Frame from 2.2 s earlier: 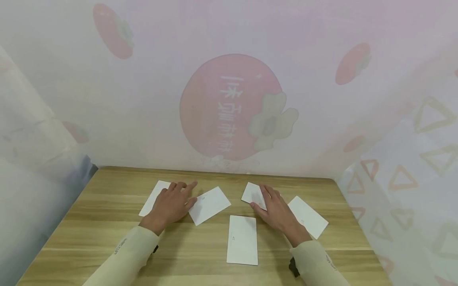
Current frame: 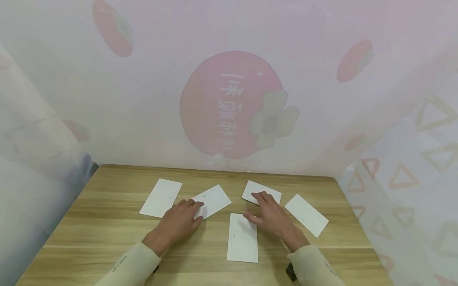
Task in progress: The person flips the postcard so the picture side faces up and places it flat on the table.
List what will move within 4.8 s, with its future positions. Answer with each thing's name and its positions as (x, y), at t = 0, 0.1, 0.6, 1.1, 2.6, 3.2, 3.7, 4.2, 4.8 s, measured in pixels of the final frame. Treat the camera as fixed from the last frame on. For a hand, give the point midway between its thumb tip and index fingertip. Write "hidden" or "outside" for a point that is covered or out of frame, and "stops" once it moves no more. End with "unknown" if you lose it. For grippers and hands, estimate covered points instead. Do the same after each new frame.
left hand: (194, 210) (195, 212) (198, 216) (205, 222) (216, 243) (221, 251) stops
right hand: (240, 203) (239, 204) (238, 207) (235, 209) (232, 218) stops

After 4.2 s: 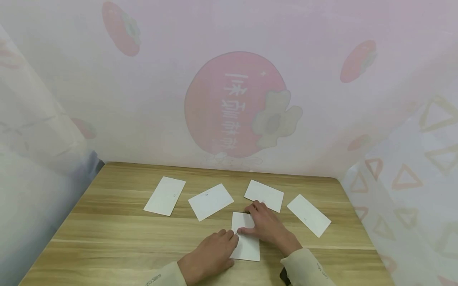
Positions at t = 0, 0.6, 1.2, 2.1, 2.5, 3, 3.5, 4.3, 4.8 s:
right hand: (234, 219) (233, 219) (233, 219) (235, 215) (239, 216) (240, 218) (240, 219) (239, 224) (237, 228)

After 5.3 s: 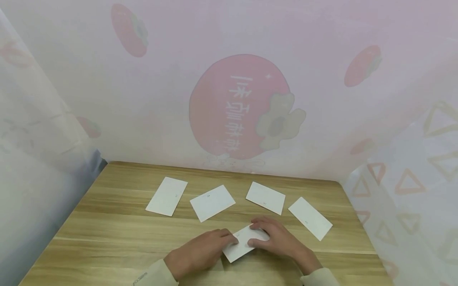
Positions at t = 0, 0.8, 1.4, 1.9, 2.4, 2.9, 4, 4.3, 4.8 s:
postcard with white back and blue front with Chinese text: (245, 241) (245, 240) (245, 239) (246, 239) (246, 238) (246, 237) (244, 232) stops
left hand: (222, 244) (221, 241) (225, 246) (225, 245) (225, 244) (226, 240) (224, 231) (224, 228) (223, 222)
right hand: (241, 233) (244, 234) (245, 233) (246, 234) (247, 234) (247, 234) (247, 228) stops

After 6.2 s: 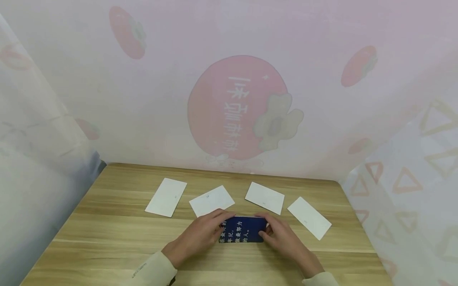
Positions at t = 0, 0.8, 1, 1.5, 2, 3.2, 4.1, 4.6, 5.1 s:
left hand: (221, 219) (222, 223) (221, 224) (221, 228) (222, 231) (221, 232) stops
right hand: (248, 223) (248, 222) (248, 223) (248, 224) (248, 225) (245, 232) (244, 236) stops

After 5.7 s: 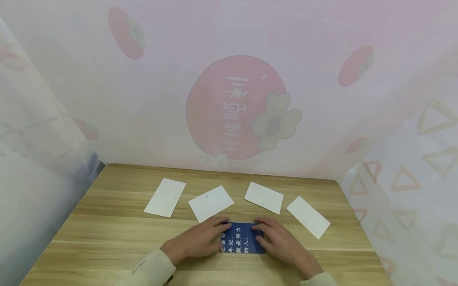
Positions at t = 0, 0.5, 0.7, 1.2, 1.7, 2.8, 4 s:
left hand: (219, 231) (216, 226) (213, 225) (208, 222) (204, 219) (197, 212) (186, 204)
right hand: (246, 231) (243, 225) (241, 223) (238, 218) (233, 213) (227, 206) (220, 201)

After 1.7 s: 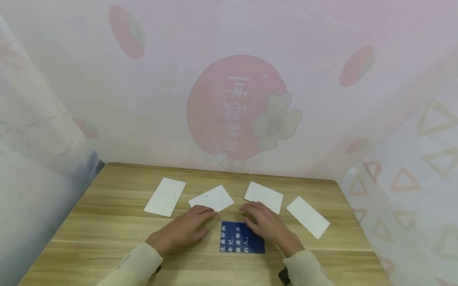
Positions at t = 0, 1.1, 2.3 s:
left hand: (204, 218) (197, 212) (186, 203)
right hand: (233, 213) (227, 206) (220, 201)

